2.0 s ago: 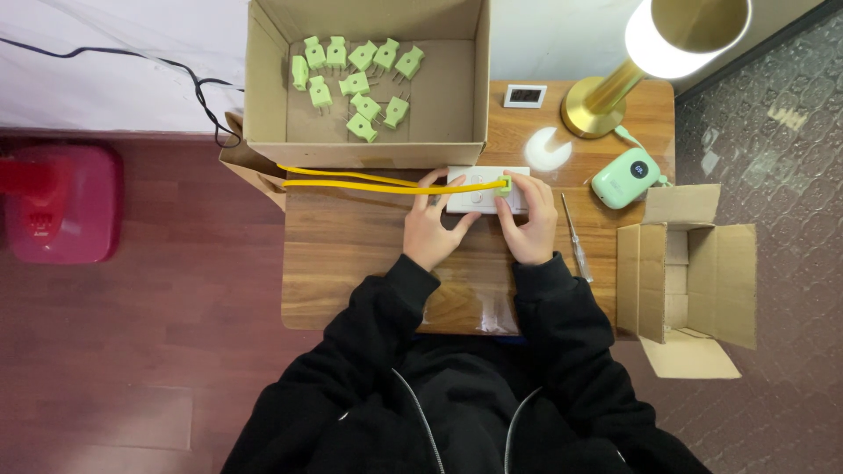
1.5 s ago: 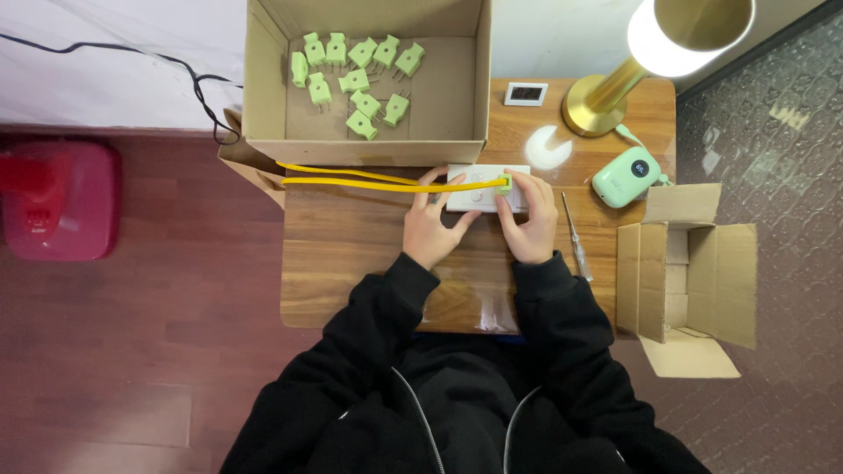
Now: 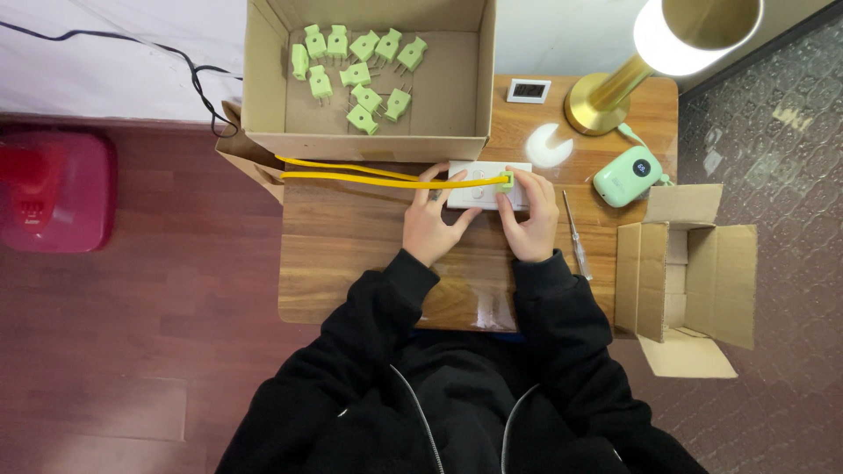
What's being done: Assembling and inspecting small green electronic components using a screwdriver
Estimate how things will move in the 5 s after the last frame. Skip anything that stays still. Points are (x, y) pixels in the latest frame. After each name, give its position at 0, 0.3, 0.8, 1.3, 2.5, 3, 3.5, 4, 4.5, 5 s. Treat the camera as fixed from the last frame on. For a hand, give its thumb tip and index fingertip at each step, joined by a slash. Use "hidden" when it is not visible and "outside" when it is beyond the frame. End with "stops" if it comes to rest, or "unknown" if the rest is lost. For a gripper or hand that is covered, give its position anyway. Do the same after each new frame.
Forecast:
left hand: (479, 210)/(465, 172) (479, 210)/(465, 171) (480, 211)/(475, 173) (478, 207)/(479, 176) (477, 209)/(479, 194) (477, 208)/(484, 186) (480, 208)/(467, 169) stops
right hand: (499, 193)/(510, 171) (500, 192)/(510, 171) (500, 192)/(510, 171) (499, 192)/(510, 171) (499, 192)/(510, 171) (502, 193)/(514, 168) (499, 189)/(501, 162) (500, 186)/(498, 170) (504, 183)/(500, 167) (492, 190)/(493, 171)

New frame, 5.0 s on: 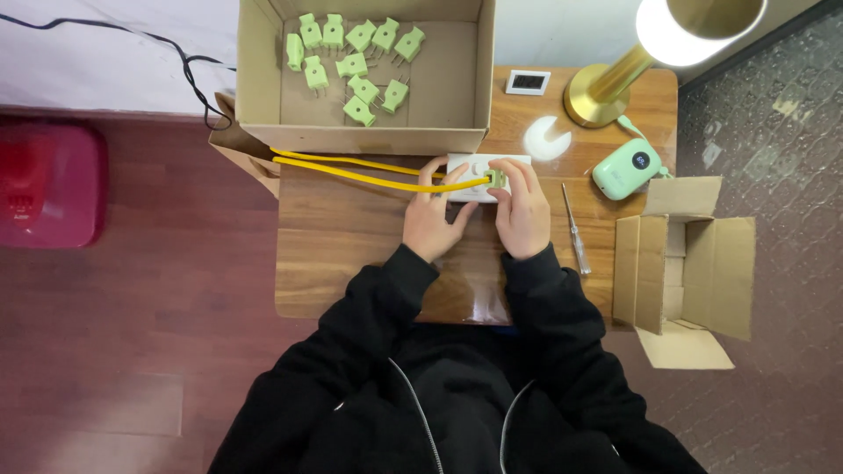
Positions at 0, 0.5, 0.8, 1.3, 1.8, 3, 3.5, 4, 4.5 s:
green plug on yellow cable: (495, 179) (493, 221) (480, 255) (479, 258) (480, 251) stops
clear-handled screwdriver: (574, 230) (574, 230) (574, 230) (574, 230) (575, 225) (504, 240) (499, 240) (485, 256) (497, 246)
left hand: (477, 203)/(466, 163) (480, 248)/(480, 227) (470, 278)/(475, 263) (478, 265)/(475, 253) (488, 259)/(474, 244) stops
right hand: (492, 183)/(493, 164) (487, 234)/(494, 211) (474, 264)/(479, 243) (534, 258)/(552, 244) (578, 240)/(591, 246) (492, 240)/(503, 238) (495, 238)/(493, 243) (496, 262)/(483, 254) (509, 241)/(488, 241)

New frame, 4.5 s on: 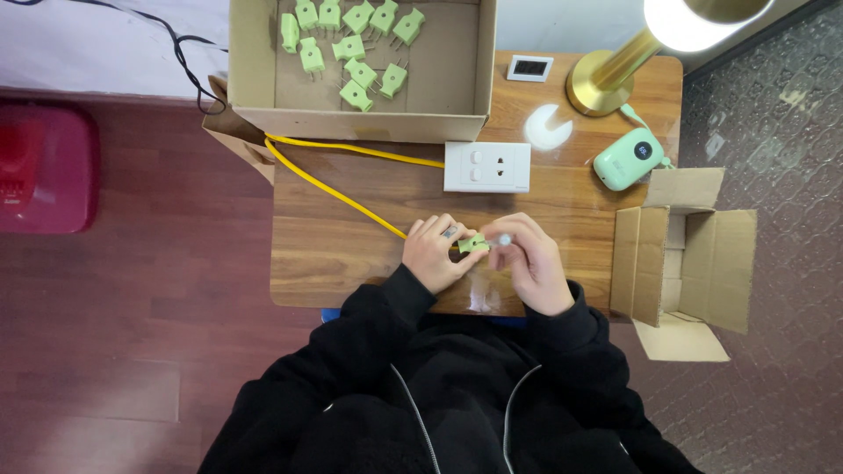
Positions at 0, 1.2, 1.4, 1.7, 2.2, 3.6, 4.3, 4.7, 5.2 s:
right hand: (506, 235)/(485, 235) (490, 247)/(489, 226) (483, 248)/(495, 240) (506, 240)/(489, 212) (513, 251)/(486, 249) (491, 244)/(481, 225) (506, 240)/(480, 224) (476, 257)/(485, 246) (489, 255)/(490, 232)

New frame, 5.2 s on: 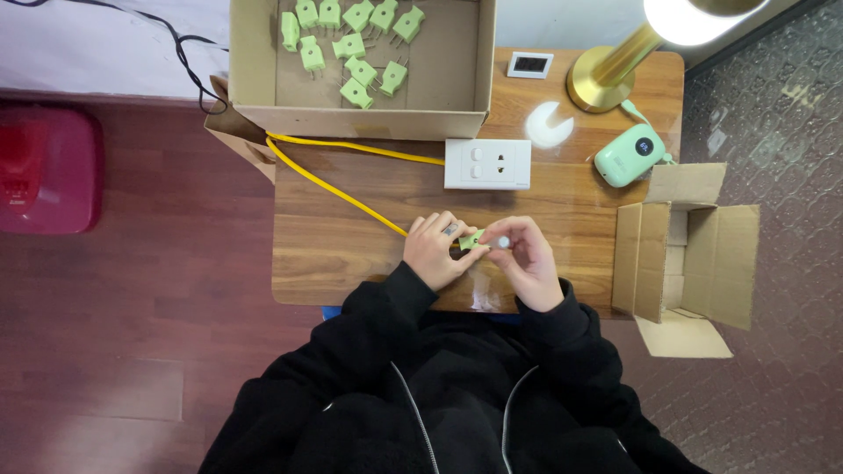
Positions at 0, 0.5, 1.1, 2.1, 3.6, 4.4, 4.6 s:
green plug cover: hidden hidden hidden hidden (477, 246) (497, 221) (489, 227)
clear-handled screwdriver: (494, 241) (496, 239) (584, 218) (563, 206) stops
left hand: (485, 248)/(471, 234) (486, 250)/(470, 236) (486, 250)/(469, 236) (476, 247)/(473, 226) (458, 247)/(454, 247) stops
right hand: (490, 251)/(491, 228) (490, 241)/(487, 225) (580, 219)/(588, 215) (503, 242)/(500, 229) (484, 261)/(481, 234) (501, 234)/(507, 209) (503, 234)/(494, 220)

